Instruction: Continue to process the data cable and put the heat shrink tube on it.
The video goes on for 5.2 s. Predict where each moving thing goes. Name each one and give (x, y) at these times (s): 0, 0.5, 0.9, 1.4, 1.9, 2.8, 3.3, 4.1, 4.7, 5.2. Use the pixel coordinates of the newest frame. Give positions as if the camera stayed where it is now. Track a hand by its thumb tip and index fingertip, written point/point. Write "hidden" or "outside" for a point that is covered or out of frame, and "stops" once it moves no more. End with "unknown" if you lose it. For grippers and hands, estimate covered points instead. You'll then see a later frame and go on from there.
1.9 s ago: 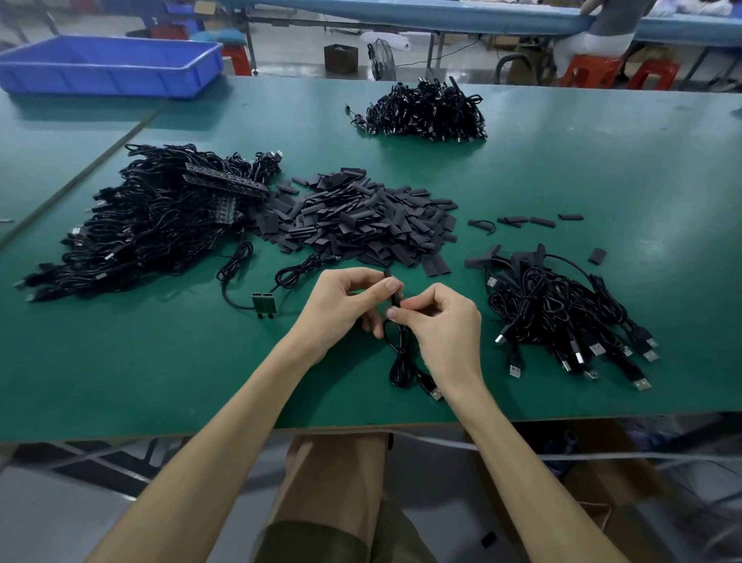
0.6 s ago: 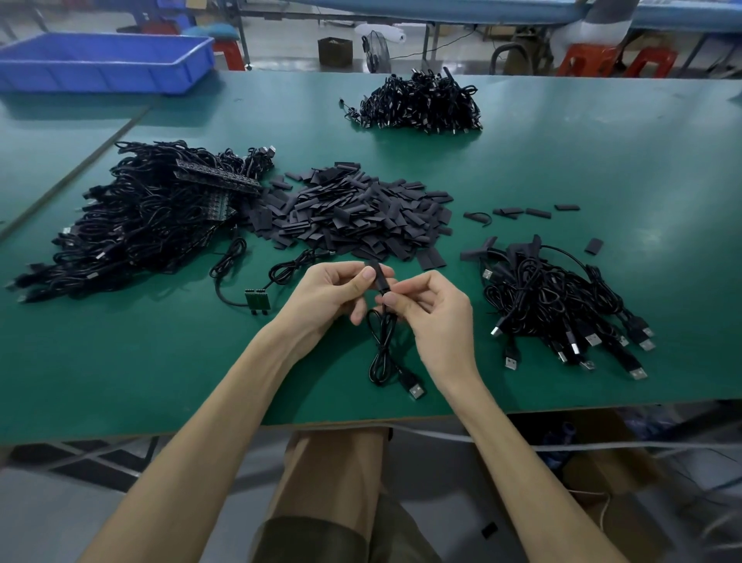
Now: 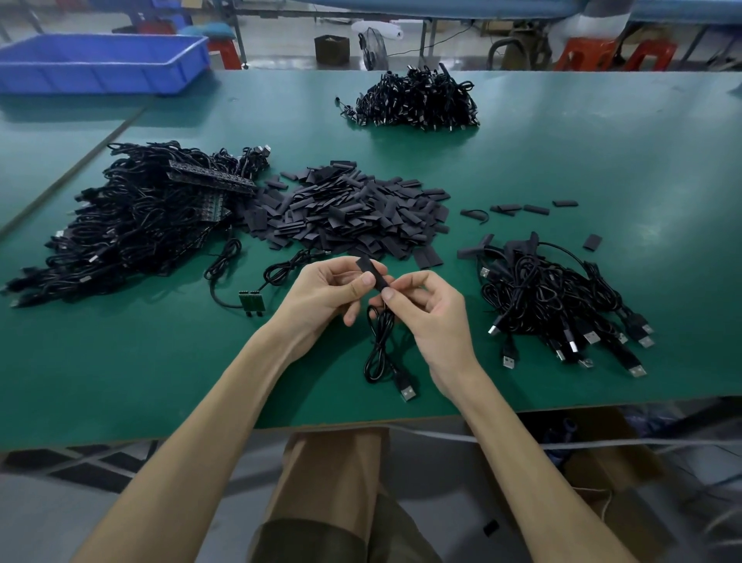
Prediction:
black USB cable with circuit board: (380, 348) (395, 350) (384, 347) (389, 347) (396, 348) (404, 349) (401, 348) (400, 293) (530, 295) hidden
left hand: (373, 278)/(382, 273) (379, 279)/(382, 275) (376, 275)/(383, 273) (376, 276)/(383, 273) (375, 276)/(380, 248) (369, 272)/(377, 256) (366, 267)/(373, 251) (421, 248)/(424, 258) (541, 282)/(507, 267) (428, 232)/(431, 223)
right hand: (385, 292)/(393, 291) (390, 292)/(396, 292) (390, 292)/(394, 292) (388, 293)/(396, 292) (391, 293)/(398, 294) (390, 292)/(396, 293) (388, 291)/(395, 293) (422, 276)/(419, 275) (401, 290)/(398, 281) (394, 292)/(392, 291)

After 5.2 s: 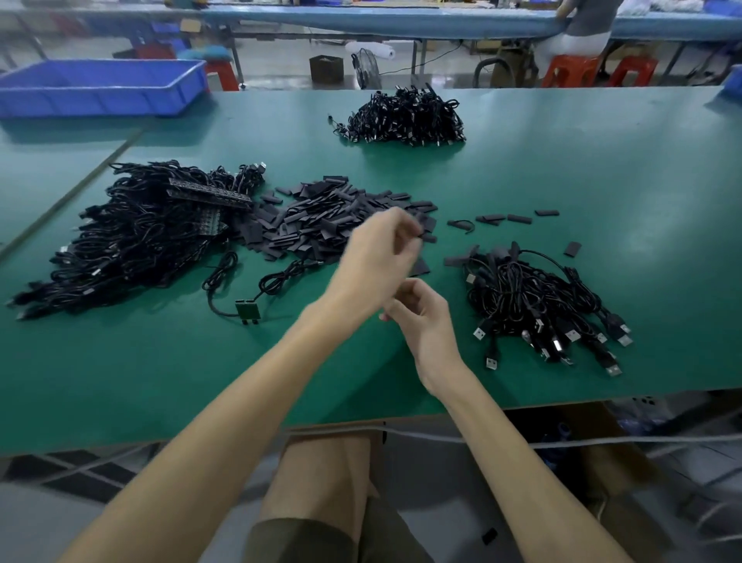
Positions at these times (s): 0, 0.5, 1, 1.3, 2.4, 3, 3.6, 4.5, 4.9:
black USB cable with circuit board: (219, 276) (226, 269) (260, 307) (262, 308) (345, 381) (357, 382) (357, 371) (364, 372) (371, 368)
black USB cable with circuit board: (279, 280) (290, 279) (320, 278) (322, 280) (275, 268) stops
black heat shrink tube: hidden hidden hidden hidden hidden hidden hidden (367, 254) (357, 285)
left hand: (414, 243)/(417, 235) (277, 318)/(280, 311) (350, 322)/(347, 328) (349, 321)/(345, 333) (265, 299)/(255, 307) (400, 332)/(392, 343) (386, 293)/(377, 303) (364, 255)/(362, 245) (356, 289)/(357, 283)
right hand: (384, 300)/(382, 299) (377, 305)/(375, 298) (357, 322)/(355, 315) (356, 323)/(359, 318) (402, 291)/(389, 280) (410, 289)/(403, 274) (408, 282)/(401, 277) (398, 286)/(394, 281) (388, 293)/(385, 287)

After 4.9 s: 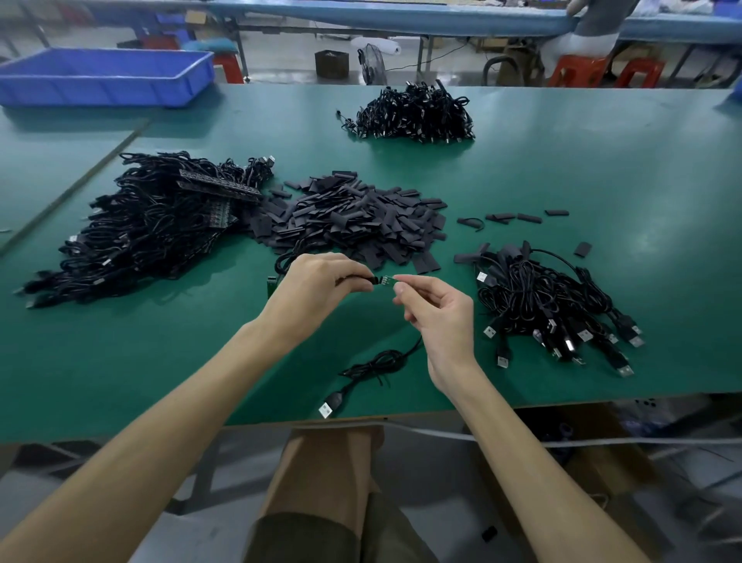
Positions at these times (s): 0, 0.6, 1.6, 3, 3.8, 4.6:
black USB cable with circuit board: (381, 363) (381, 371) (381, 375) (369, 380) stops
black heat shrink tube: (369, 280) (363, 287) (366, 296) (365, 302) (362, 303) (362, 315)
left hand: (367, 284)/(368, 278) (364, 292)/(361, 284) (365, 300)/(366, 286) (355, 305)/(362, 292) (350, 312)/(355, 297) (351, 313)/(361, 306)
right hand: (399, 288)/(397, 282) (387, 296)/(386, 294) (392, 296)/(389, 297) (380, 302)/(380, 304) (375, 298)/(377, 311) (369, 307)/(376, 316)

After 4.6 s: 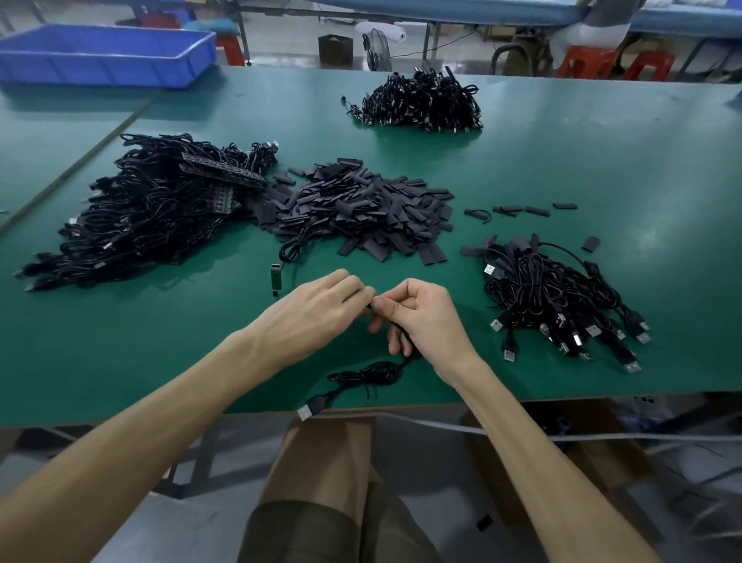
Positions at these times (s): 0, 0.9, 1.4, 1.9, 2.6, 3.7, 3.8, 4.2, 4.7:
black USB cable with circuit board: (373, 374) (379, 371) (383, 373) (402, 377) (402, 382) (396, 387) stops
black heat shrink tube: (368, 306) (363, 300) (364, 301) (365, 306) (362, 307) (362, 310) (362, 309) (353, 299) (350, 285)
left hand: (356, 304)/(367, 297) (356, 303)/(363, 313) (357, 302)/(356, 323) (362, 307)/(355, 329) (359, 309)/(368, 318) (354, 313)/(366, 308) (354, 313)/(366, 307) (352, 312)/(359, 295) (339, 278)/(348, 291)
right hand: (375, 298)/(381, 308) (377, 304)/(377, 305) (376, 304)/(377, 305) (376, 309)/(378, 312) (372, 313)/(377, 318) (371, 314)/(372, 316) (372, 315)/(373, 316) (376, 307)/(377, 310) (368, 305)/(372, 308)

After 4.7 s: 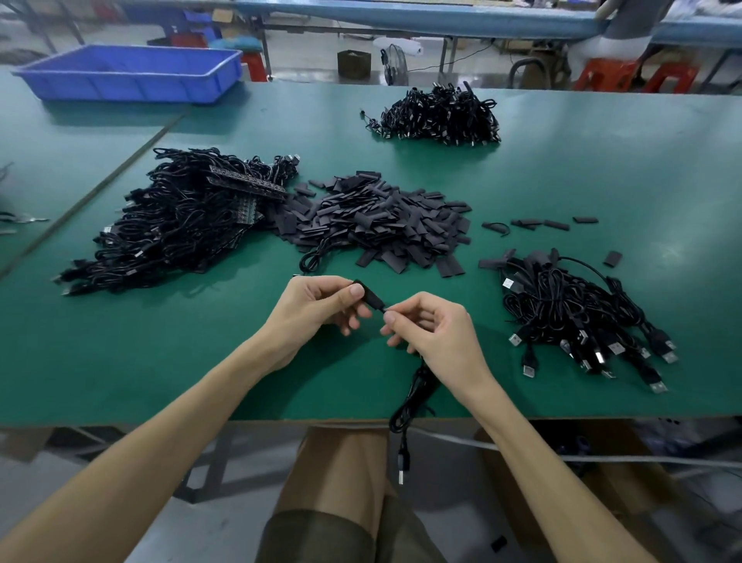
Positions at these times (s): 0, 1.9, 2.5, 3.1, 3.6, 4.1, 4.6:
black USB cable with circuit board: (415, 395) (546, 320) (568, 328) stops
black USB cable with circuit board: (312, 260) (312, 260) (312, 260) (314, 266) (387, 304) (395, 330) (401, 360)
left hand: (360, 289)/(368, 302) (551, 287)/(520, 304) (505, 245)/(504, 258) (317, 293)/(297, 291) (380, 286)/(371, 284) (388, 263)/(391, 264) (404, 288)/(401, 290)
right hand: (388, 316)/(391, 319) (434, 289)/(426, 291) (425, 304)/(422, 302) (423, 299)/(414, 298) (412, 299)/(409, 288) (404, 292)/(387, 315) (405, 292)/(388, 307)

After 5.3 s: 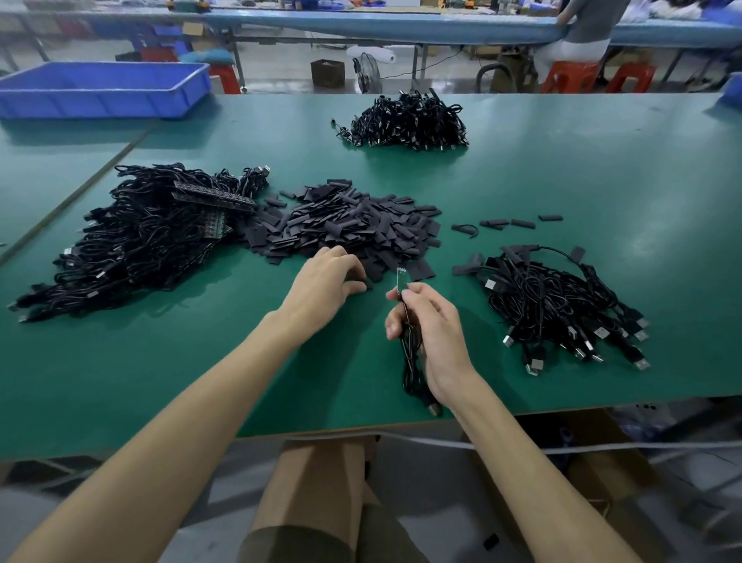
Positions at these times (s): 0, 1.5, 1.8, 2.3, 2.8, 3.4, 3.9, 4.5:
black USB cable with circuit board: (414, 360) (419, 384) (419, 388) (422, 394) (422, 397) (422, 397) (413, 392) (409, 389)
black heat shrink tube: (366, 274) (360, 292) (354, 297) (350, 306) (341, 309) (344, 316) (354, 319) (358, 324)
left hand: (363, 285)/(360, 274) (333, 294)/(358, 284) (325, 297)/(354, 289) (323, 302)/(353, 300) (334, 310)/(348, 303) (323, 323)/(351, 304) (326, 325)/(354, 310) (352, 328)/(352, 325)
right hand: (406, 292)/(392, 303) (385, 306)/(387, 333) (377, 316)/(377, 337) (372, 321)/(375, 345) (372, 317)/(370, 342) (370, 317)/(368, 344) (361, 315)/(357, 335) (362, 311)/(361, 339)

